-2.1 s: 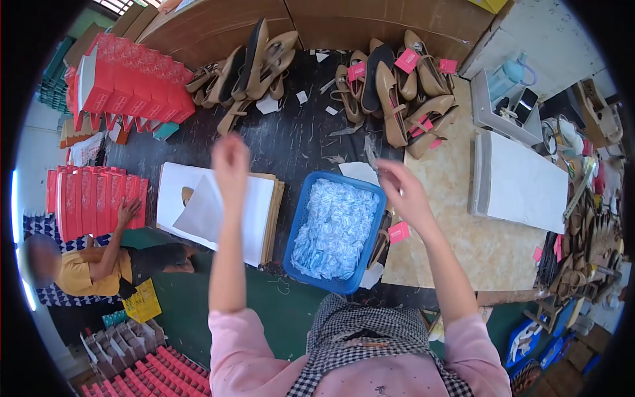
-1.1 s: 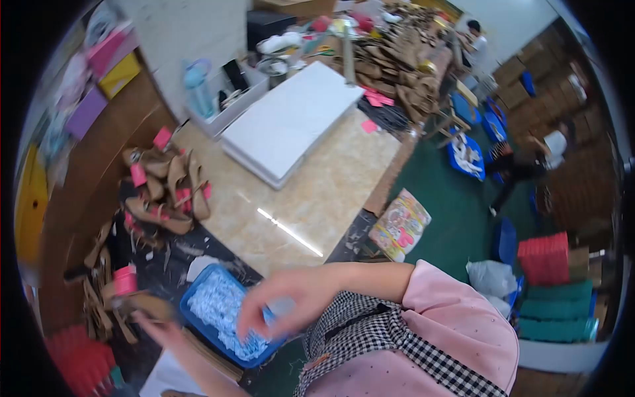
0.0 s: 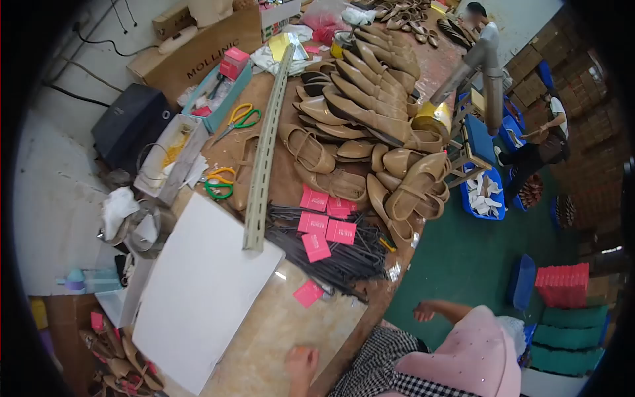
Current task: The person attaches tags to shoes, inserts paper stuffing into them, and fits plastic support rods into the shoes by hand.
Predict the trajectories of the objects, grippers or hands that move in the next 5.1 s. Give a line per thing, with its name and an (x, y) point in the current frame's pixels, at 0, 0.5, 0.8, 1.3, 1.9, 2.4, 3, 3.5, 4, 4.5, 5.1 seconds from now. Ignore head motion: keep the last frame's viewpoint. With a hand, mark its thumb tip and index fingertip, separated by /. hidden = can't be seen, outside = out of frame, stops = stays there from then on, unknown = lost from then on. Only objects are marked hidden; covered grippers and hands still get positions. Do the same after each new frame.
tan strap flat shoe: hidden hidden hidden hidden hidden (371, 63) (284, 345) (293, 354) (288, 352) stops
tan strap flat shoe: hidden hidden hidden hidden hidden (377, 51) (291, 335) (307, 325) (307, 332) stops
pink brand tag: (309, 293) (309, 293) (309, 293) (309, 293) (309, 293) (309, 293) (309, 293) (309, 293) (309, 293) (322, 312) (338, 333)
left hand: (317, 348)/(312, 352) (331, 356)/(324, 359) (334, 351)/(327, 357) (335, 351)/(327, 359) (324, 358)/(323, 362) (325, 320)/(322, 320) (299, 389)/(289, 375) (282, 384)/(273, 380) (336, 370)/(332, 364) (305, 352)/(300, 349) (305, 351)/(302, 347)
right hand: (406, 313)/(410, 319) (390, 323)/(392, 326) (382, 315)/(383, 315) (366, 310)/(366, 308) (430, 304)/(418, 303) (393, 83)/(392, 72) (323, 372)/(326, 361) (328, 358)/(328, 356) (298, 278)/(294, 275) (307, 335)/(302, 334) (307, 334)/(300, 333)

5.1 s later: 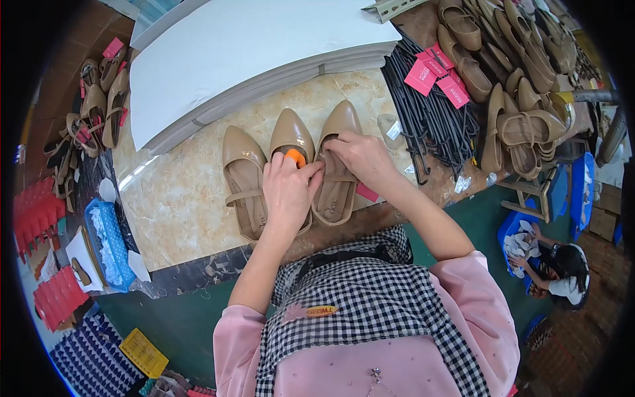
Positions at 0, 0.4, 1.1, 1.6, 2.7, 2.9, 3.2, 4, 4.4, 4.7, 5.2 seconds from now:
pink brand tag: (367, 191) (367, 191) (353, 193) (350, 187) (347, 179) (348, 179) (364, 141) stops
pink brand tag: (453, 91) (453, 91) (453, 91) (453, 91) (453, 91) (451, 88) (453, 99) (396, 174) (392, 155) stops
pink brand tag: (433, 64) (433, 64) (433, 64) (433, 64) (433, 64) (433, 64) (433, 64) (427, 58) (419, 58) (435, 50) (347, 173)
left hand: (318, 173)/(319, 163) (320, 167)/(316, 160) (303, 137)/(309, 147) (331, 158)/(332, 153) (333, 162)/(333, 156) (325, 163)/(326, 145) (330, 160)/(332, 144) (397, 163)/(394, 152) (398, 166)/(406, 138) (402, 145)/(408, 109) (354, 162)/(355, 153)
right hand: (338, 154)/(332, 146) (334, 155)/(328, 149) (382, 167)/(362, 174) (350, 166)/(346, 161) (352, 152)/(348, 147) (454, 83)/(464, 74) (463, 87)/(465, 85) (431, 76)/(434, 74) (429, 77)/(431, 75) (466, 60)/(464, 58) (444, 131)/(437, 128)

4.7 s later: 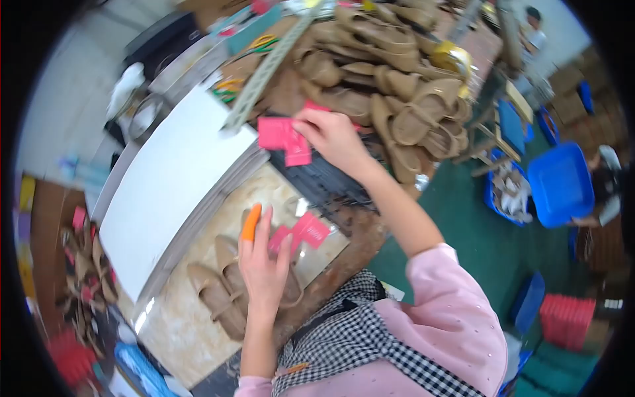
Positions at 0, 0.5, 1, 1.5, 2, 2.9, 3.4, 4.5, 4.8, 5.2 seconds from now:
tan strap flat shoe: (236, 273) (236, 273) (236, 273) (240, 282) (242, 282) stops
pink brand tag: (276, 133) (266, 270) (271, 262) (275, 254) (278, 248) (261, 315) (267, 312) (252, 289) stops
left hand: (283, 235)/(268, 209) (259, 264)/(260, 256) (232, 293)/(225, 287) (230, 287)/(225, 285) (231, 290)/(227, 289) (214, 295)/(222, 298) (207, 294)/(217, 299) (226, 289)/(229, 288) stops
right hand: (297, 126)/(297, 122) (307, 203)/(303, 203) (225, 279)/(219, 279) (235, 278)/(235, 275) (234, 278)/(234, 275) (236, 312)/(232, 308) (245, 325)/(238, 316) (230, 286)/(231, 281) stops

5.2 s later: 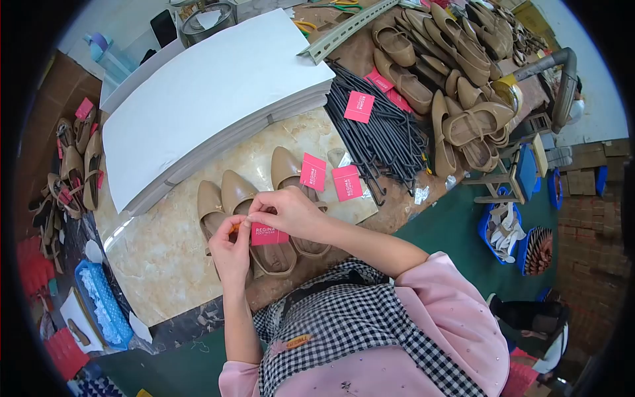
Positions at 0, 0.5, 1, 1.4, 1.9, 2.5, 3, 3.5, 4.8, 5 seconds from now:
tan strap flat shoe: (216, 226) (216, 226) (216, 226) (220, 240) (223, 235) (220, 236) (218, 237) (218, 238) (199, 248) (214, 241)
pink brand tag: (269, 232) (264, 190) stops
pink brand tag: (399, 100) (393, 97) (322, 140) (246, 196) (261, 190) (256, 195) (253, 195) (256, 194) (247, 234) (236, 231)
left hand: (246, 219)/(248, 219) outside (201, 243)/(197, 241) (207, 249)/(200, 244) (208, 236)/(201, 233) (207, 247)/(202, 243) (208, 246)/(202, 241) (204, 238)/(202, 236) (188, 246)/(195, 252) (183, 250)/(191, 253)
right hand: (254, 218)/(254, 213) (400, 108)/(397, 103) (382, 75)/(372, 61) (203, 231)/(202, 229) (213, 221)/(214, 218) (212, 225)/(210, 222) (212, 227)/(209, 224) (212, 224)/(208, 221) (208, 244)/(203, 245) (212, 227)/(210, 226)

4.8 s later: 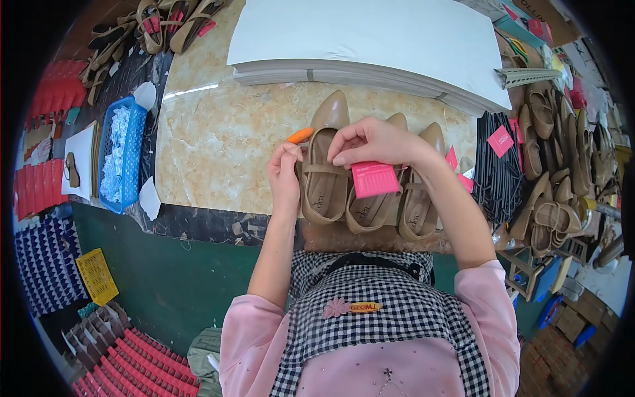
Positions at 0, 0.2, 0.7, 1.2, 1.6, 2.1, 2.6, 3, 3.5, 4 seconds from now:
pink brand tag: (375, 179) (363, 168) (338, 212) (323, 183) (322, 184) (324, 184) (326, 178) (327, 181) (342, 175) (342, 175)
left hand: (296, 149)/(300, 160) (293, 150)/(299, 158) (279, 152)/(288, 158) (304, 165)/(303, 159) (303, 166)/(303, 161) (303, 163)/(303, 160) (305, 159)/(304, 156) (304, 160)/(303, 157) (308, 202)/(288, 167) (390, 23)/outside
right hand: (342, 163)/(332, 161) (345, 148)/(342, 145) (322, 205)/(318, 200) (315, 163)/(313, 159) (314, 162)/(312, 159) (313, 161)/(312, 158) (316, 154)/(312, 153) (313, 160)/(311, 158) (456, 166)/(456, 155) (464, 164)/(466, 162)

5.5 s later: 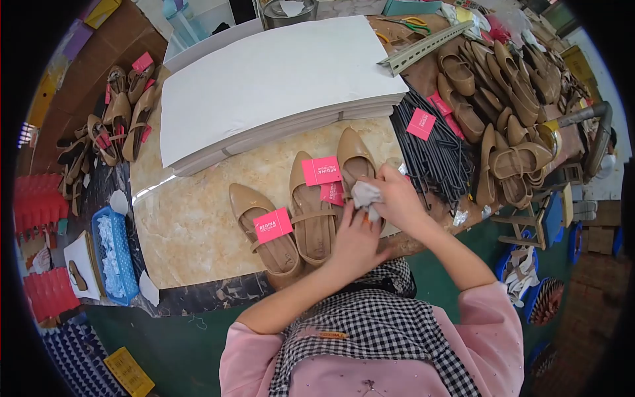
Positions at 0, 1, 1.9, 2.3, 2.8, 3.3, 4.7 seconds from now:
tan strap flat shoe: (312, 208) (312, 208) (312, 208) (313, 209) (301, 200) (302, 207) (302, 207)
tan strap flat shoe: (359, 179) (376, 171) stops
pink brand tag: (321, 171) (321, 171) (326, 187) (332, 246) stops
white stuffing paper: (365, 194) (375, 153) stops
white stuffing paper: (281, 84) (279, 90) (403, 171) (311, 212) (296, 190) stops
white stuffing paper: hidden hidden (263, 85) (263, 85) (263, 85) (254, 83) (262, 131)
left hand: (387, 246)/(378, 211) (300, 114)/(291, 106) (330, 200)/(321, 184) (357, 268)/(343, 231) (356, 261)/(339, 216) (270, 87)/(263, 70) (266, 121)/(253, 107)
right hand: (377, 201)/(370, 184) (382, 174)/(404, 128) (418, 171)/(405, 151) (323, 210)/(307, 196) (301, 185)/(296, 157) (346, 197)/(340, 170) (312, 196)/(304, 173)

